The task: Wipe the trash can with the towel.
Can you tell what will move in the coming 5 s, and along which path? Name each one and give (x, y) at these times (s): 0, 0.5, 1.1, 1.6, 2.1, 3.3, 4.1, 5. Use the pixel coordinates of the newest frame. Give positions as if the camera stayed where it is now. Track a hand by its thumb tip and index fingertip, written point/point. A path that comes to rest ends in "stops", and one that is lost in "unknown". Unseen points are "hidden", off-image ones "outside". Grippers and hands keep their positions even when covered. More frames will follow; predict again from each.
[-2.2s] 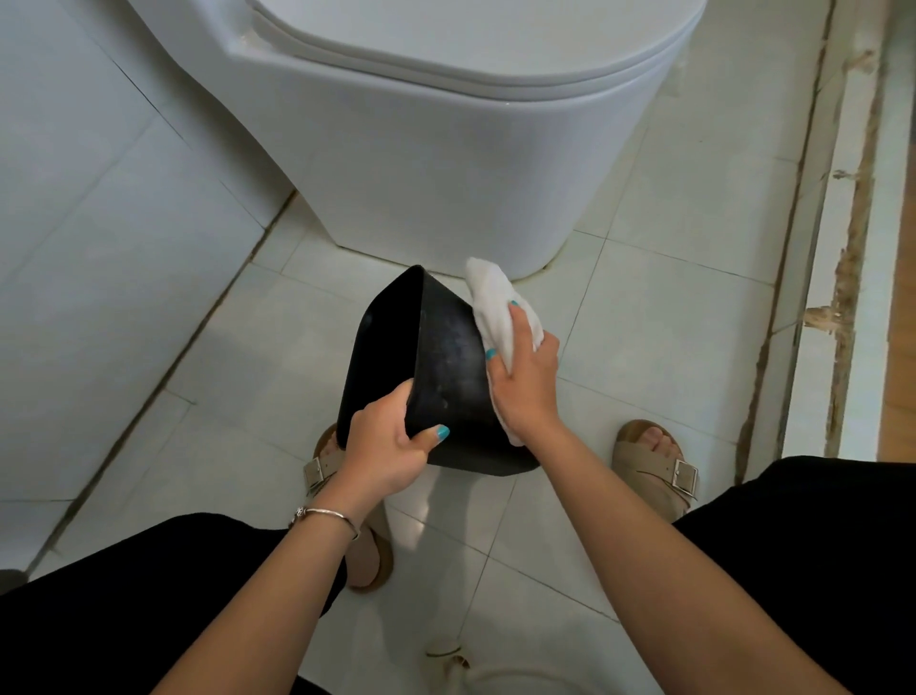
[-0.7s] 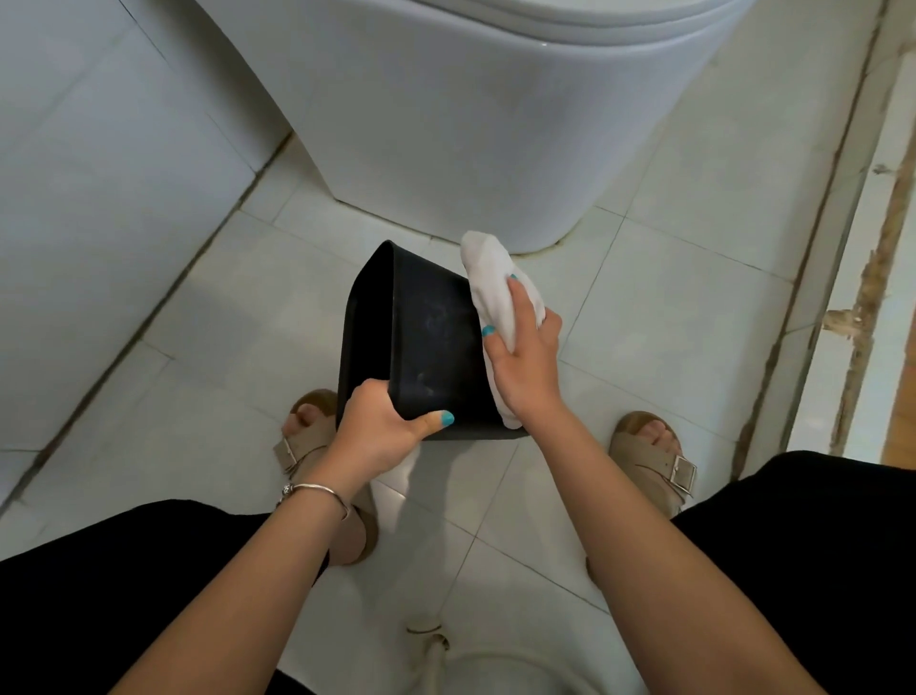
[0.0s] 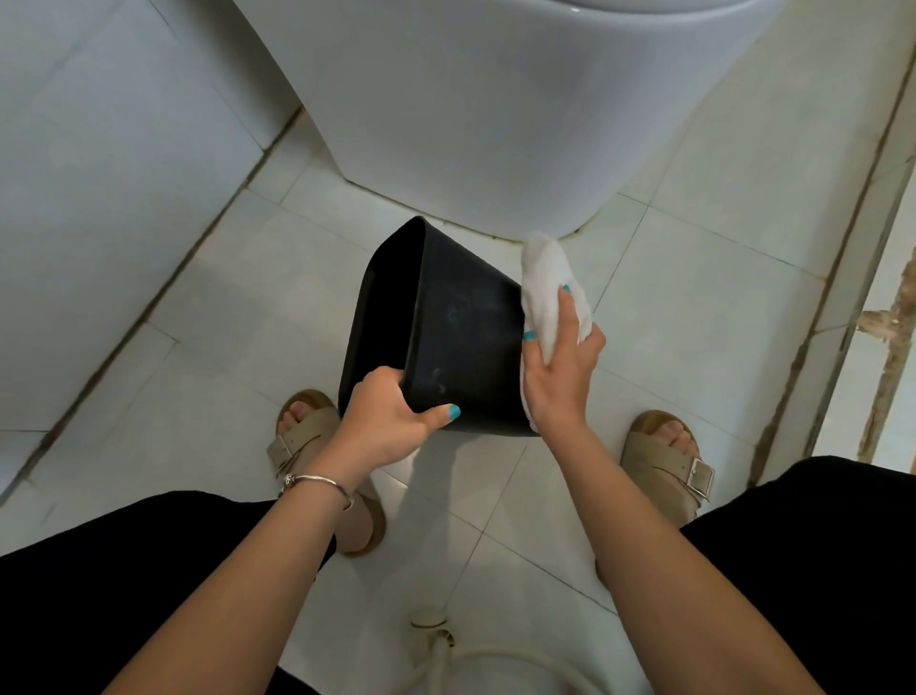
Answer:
white towel: (550, 304) (565, 301) (497, 285) (492, 268) (512, 271) (507, 273) (497, 284) (443, 277)
left hand: (459, 401)/(438, 383) (445, 403)/(424, 386) (433, 409)/(409, 386) (463, 400)/(441, 389) (458, 403)/(442, 386) (467, 396)/(452, 380) (477, 394)/(460, 367) (469, 395)/(466, 342)
right hand: (533, 332)/(569, 286) (555, 323)/(582, 277) (501, 330)/(515, 274) (476, 313)/(507, 253) (499, 308)/(527, 252) (495, 301)/(524, 243) (490, 316)/(514, 253) (449, 320)/(463, 246)

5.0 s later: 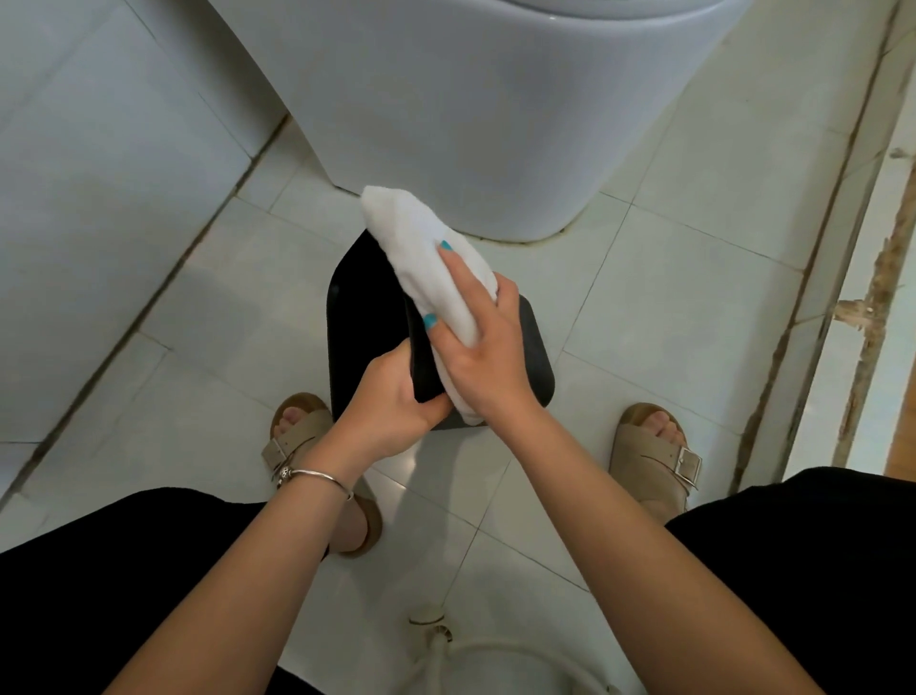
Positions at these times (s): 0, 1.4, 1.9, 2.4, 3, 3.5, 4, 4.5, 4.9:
black trash can: (418, 332) (430, 333) (439, 340) (439, 340) (437, 339) (431, 342) (422, 345) (424, 341) (432, 338)
white towel: (429, 275) (487, 287) (494, 270) (501, 263) (492, 286) (456, 304) (449, 310) (464, 313) (482, 307)
left hand: (459, 390)/(454, 338) (466, 402)/(463, 356) (472, 413)/(468, 360) (473, 415)/(468, 357) (451, 410)/(447, 360) (446, 409)/(451, 361) (441, 409)/(448, 362) (446, 405)/(442, 357) (450, 403)/(447, 348)
right hand: (437, 318)/(448, 245) (480, 309)/(503, 248) (488, 292)/(510, 233) (492, 286)/(516, 229) (483, 289)/(510, 245) (450, 312)/(458, 255) (436, 312)/(444, 254) (461, 310)/(465, 261) (478, 313)/(492, 261)

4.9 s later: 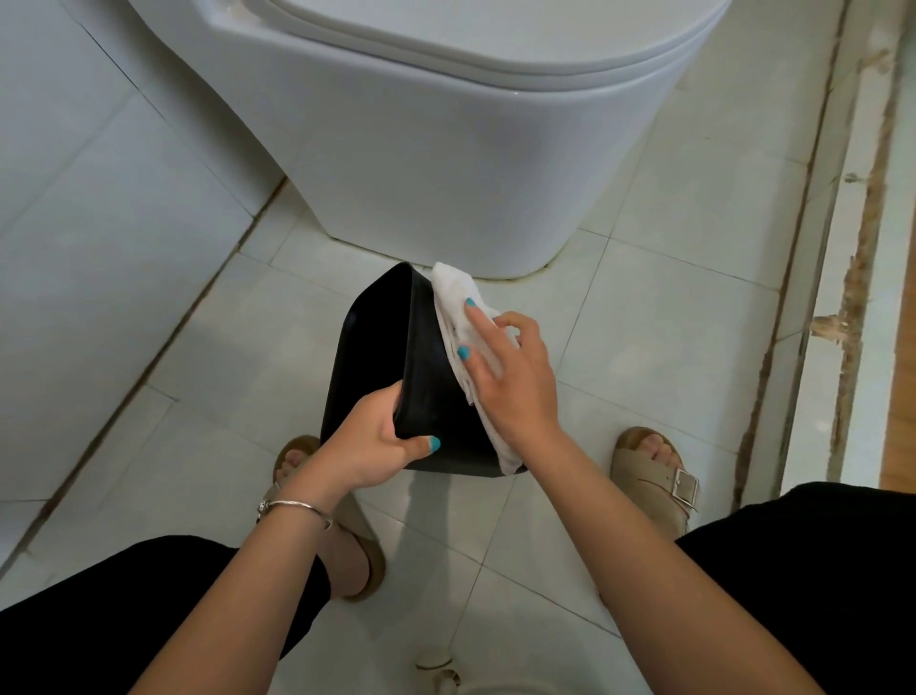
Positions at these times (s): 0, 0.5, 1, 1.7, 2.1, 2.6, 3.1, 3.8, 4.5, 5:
white towel: (468, 344) (456, 345) (481, 354) (415, 356) (477, 360) (470, 353) (460, 361) (405, 357) (411, 360) (520, 388)
left hand: (442, 437)/(437, 385) (439, 434)/(443, 387) (435, 438)/(434, 391) (431, 440)/(428, 396) (431, 436)/(428, 394) (430, 433)/(423, 389) (428, 441)/(430, 396) (427, 428)/(425, 377) (434, 448)/(426, 395) (427, 456)/(418, 412)
right hand: (464, 349)/(475, 300) (450, 365)/(455, 304) (474, 367)/(479, 317) (422, 383)/(409, 325) (467, 372)/(472, 322) (462, 358)/(462, 311) (451, 371)/(457, 320) (413, 402)/(403, 337) (418, 404)/(409, 340) (513, 385)/(513, 348)

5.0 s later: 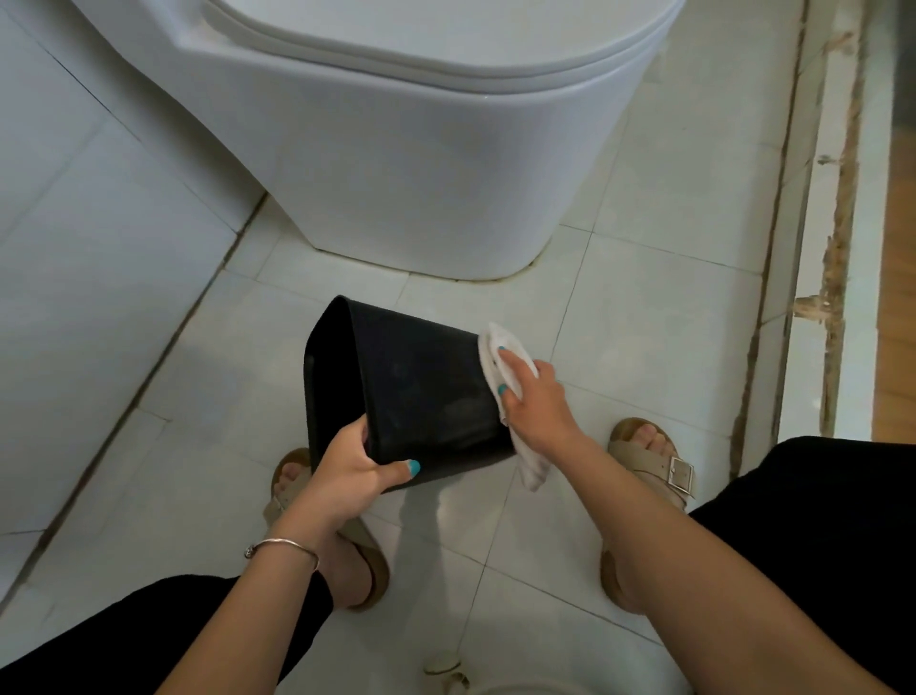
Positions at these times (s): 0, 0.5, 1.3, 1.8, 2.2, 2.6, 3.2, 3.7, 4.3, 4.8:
black trash can: (406, 391) (398, 389) (397, 369) (394, 368) (385, 364) (388, 367) (399, 372) (400, 368) (402, 371) (400, 348)
white towel: (511, 387) (402, 372) (509, 392) (519, 364) (499, 389) (488, 383) (497, 370) (495, 365) (505, 369) (459, 394)
left hand: (421, 461)/(409, 418) (408, 462)/(408, 420) (354, 423)/(368, 388) (325, 391)/(329, 373) (332, 376)/(323, 367) (385, 407)/(384, 383) (395, 423)/(386, 396) (394, 408)/(390, 385) (409, 411)/(401, 390) (413, 401)/(402, 376)
right hand: (504, 384)/(502, 348) (413, 398)/(390, 346) (503, 376)/(506, 333) (507, 348)/(509, 298) (491, 374)/(506, 327) (486, 372)/(498, 330) (491, 376)/(488, 336) (489, 364)/(489, 329) (496, 368)/(496, 335) (454, 400)/(452, 356)

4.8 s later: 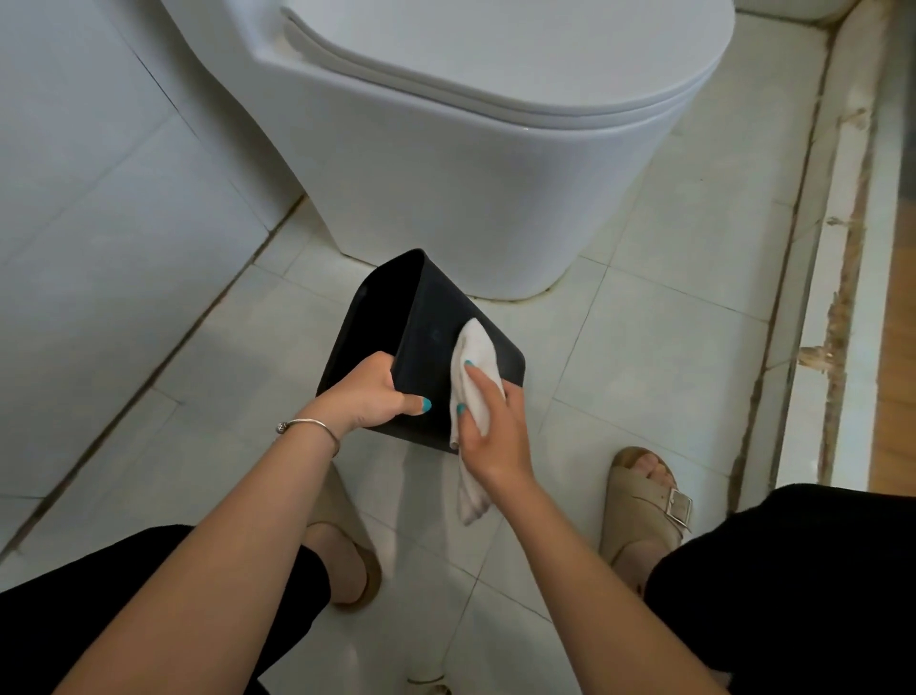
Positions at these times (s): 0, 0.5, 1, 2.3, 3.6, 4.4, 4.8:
black trash can: (422, 351) (433, 357) (435, 363) (439, 361) (456, 357) stops
white towel: (474, 401) (496, 349) (517, 363) (486, 328) (536, 317) (534, 310) (538, 332)
left hand: (429, 403)/(421, 378) (451, 417)/(445, 400) (449, 415)/(438, 394) (448, 422)/(445, 407) (451, 414)/(444, 410) (429, 389)/(426, 377) (424, 382)/(418, 375)
right hand: (468, 407)/(470, 364) (486, 350)/(536, 308) (531, 342)/(546, 311) (479, 343)/(501, 294) (527, 320)/(571, 259) (534, 331)/(519, 276) (549, 374)/(507, 295)

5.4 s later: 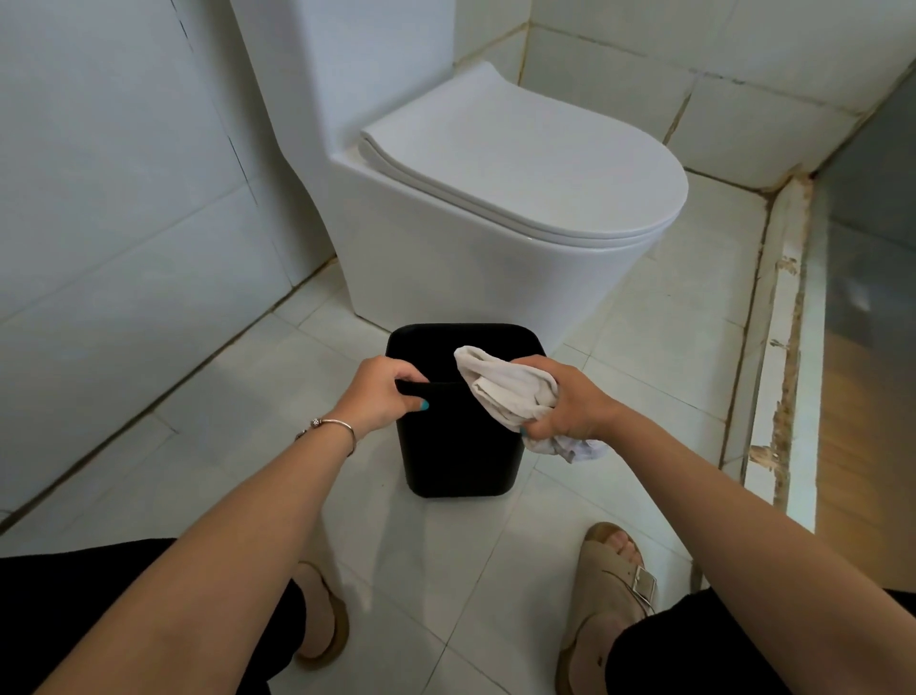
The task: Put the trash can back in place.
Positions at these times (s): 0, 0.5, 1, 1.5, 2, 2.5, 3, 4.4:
black trash can: (459, 407) (453, 381) (434, 375) (439, 373) (444, 354) (438, 373) stops
white towel: (518, 398) (504, 377) (473, 384) (461, 410) (465, 397) (471, 397) (467, 378) (447, 182)
left hand: (424, 405)/(431, 388) (416, 375)/(424, 358) (395, 386)/(402, 368) (385, 398)/(390, 389) (398, 388)/(409, 370) (396, 388)/(402, 358) (438, 320)/(428, 285) (512, 128)/(456, 185)
right hand: (531, 434)/(503, 375) (514, 414)/(494, 356) (480, 423)/(473, 361) (463, 454)/(461, 394) (469, 437)/(467, 379) (469, 437)/(472, 377) (459, 419)/(467, 347) (415, 224)/(458, 141)

